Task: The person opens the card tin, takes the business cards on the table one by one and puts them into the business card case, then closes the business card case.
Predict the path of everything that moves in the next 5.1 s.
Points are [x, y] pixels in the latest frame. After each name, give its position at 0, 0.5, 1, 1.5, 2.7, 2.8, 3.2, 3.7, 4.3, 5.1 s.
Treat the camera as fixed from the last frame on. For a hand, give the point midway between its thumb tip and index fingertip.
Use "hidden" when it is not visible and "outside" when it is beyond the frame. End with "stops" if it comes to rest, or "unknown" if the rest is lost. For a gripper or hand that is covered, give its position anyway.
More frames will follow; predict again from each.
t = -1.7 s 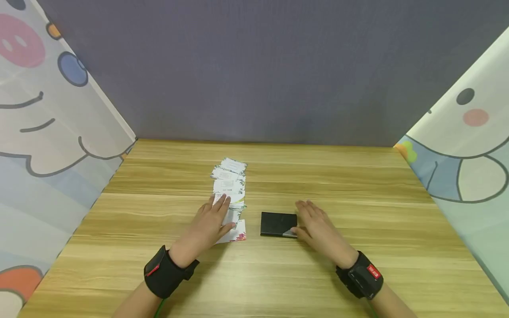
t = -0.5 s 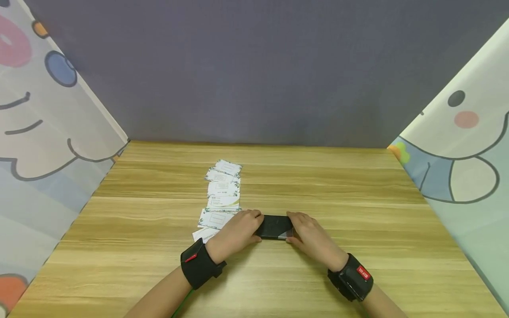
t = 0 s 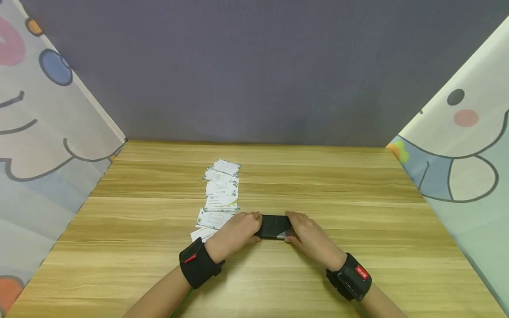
white business card with green leaf border: [214, 219] [214, 219] [214, 219] [214, 219] [214, 219] [214, 219] [214, 219] [221, 213] [222, 210] [227, 216]
left hand: [258, 235] [256, 237] [260, 225] [259, 206] [258, 206] [255, 208] [222, 206] [204, 224] [204, 236] [210, 232]

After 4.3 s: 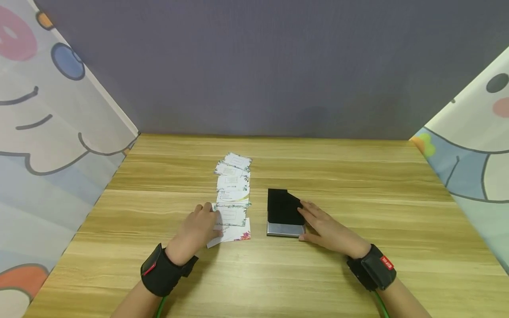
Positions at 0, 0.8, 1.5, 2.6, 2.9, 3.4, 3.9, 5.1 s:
white business card with green leaf border: [231, 216] [235, 224] [236, 224] [286, 207] [287, 209] [288, 217] stops
left hand: [215, 233] [221, 229] [222, 226] [273, 203] [276, 204] [278, 211] [278, 220] [226, 206]

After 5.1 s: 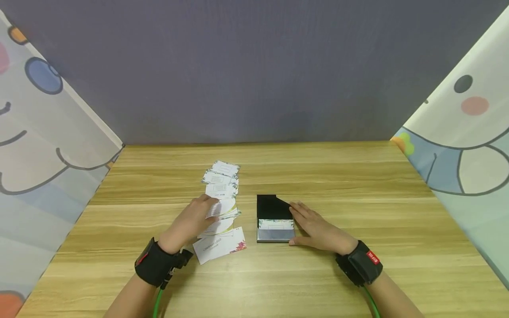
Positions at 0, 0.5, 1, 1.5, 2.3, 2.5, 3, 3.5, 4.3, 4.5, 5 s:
white business card with gold swoosh: [222, 207] [220, 208] [221, 207] [227, 201] [269, 211] [273, 213] [276, 218] [277, 222] stops
left hand: [215, 214] [208, 215] [209, 213] [217, 205] [260, 210] [265, 212] [269, 214] [270, 221] [269, 227] [268, 227] [242, 214]

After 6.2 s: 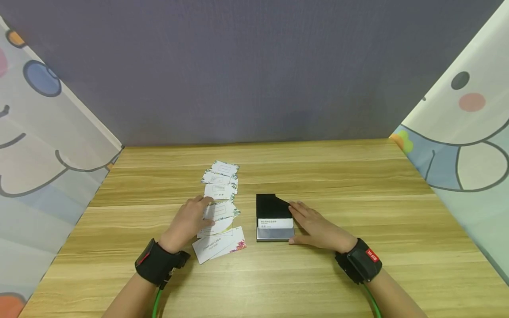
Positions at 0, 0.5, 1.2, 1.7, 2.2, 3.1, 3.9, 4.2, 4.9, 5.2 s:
white business card with green leaf border: [221, 210] [221, 210] [226, 211] [236, 207] [259, 208] [275, 217] [276, 223] stops
left hand: [210, 217] [210, 216] [213, 210] [225, 206] [248, 205] [266, 213] [267, 223] [268, 223] [223, 222] [211, 229]

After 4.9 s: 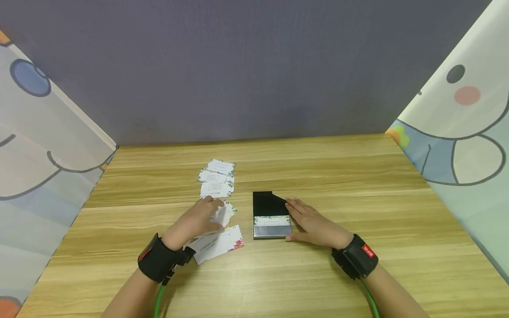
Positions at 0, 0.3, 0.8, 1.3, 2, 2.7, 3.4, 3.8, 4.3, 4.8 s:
white business card with gold swoosh: [208, 226] [208, 226] [214, 222] [214, 222] [214, 222] [221, 199] [259, 206] [270, 210] [271, 213] [273, 217]
left hand: [219, 221] [208, 228] [200, 232] [198, 233] [199, 230] [210, 210] [248, 214] [259, 217] [266, 216] [265, 216]

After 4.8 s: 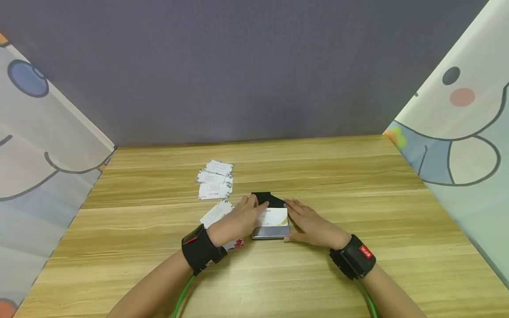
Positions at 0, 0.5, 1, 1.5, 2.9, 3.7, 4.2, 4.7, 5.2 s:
white business card with gold swoosh: hidden hidden hidden hidden [215, 234] [214, 219] [236, 208] [265, 208] [269, 213]
white business card with red flowers: [235, 244] [235, 244] [235, 244] [235, 244] [227, 232] [225, 227] [230, 230] [230, 230] hidden
left hand: [264, 217] [264, 223] [262, 227] [237, 225] [205, 241] [206, 218] [229, 207] [260, 208] [265, 211]

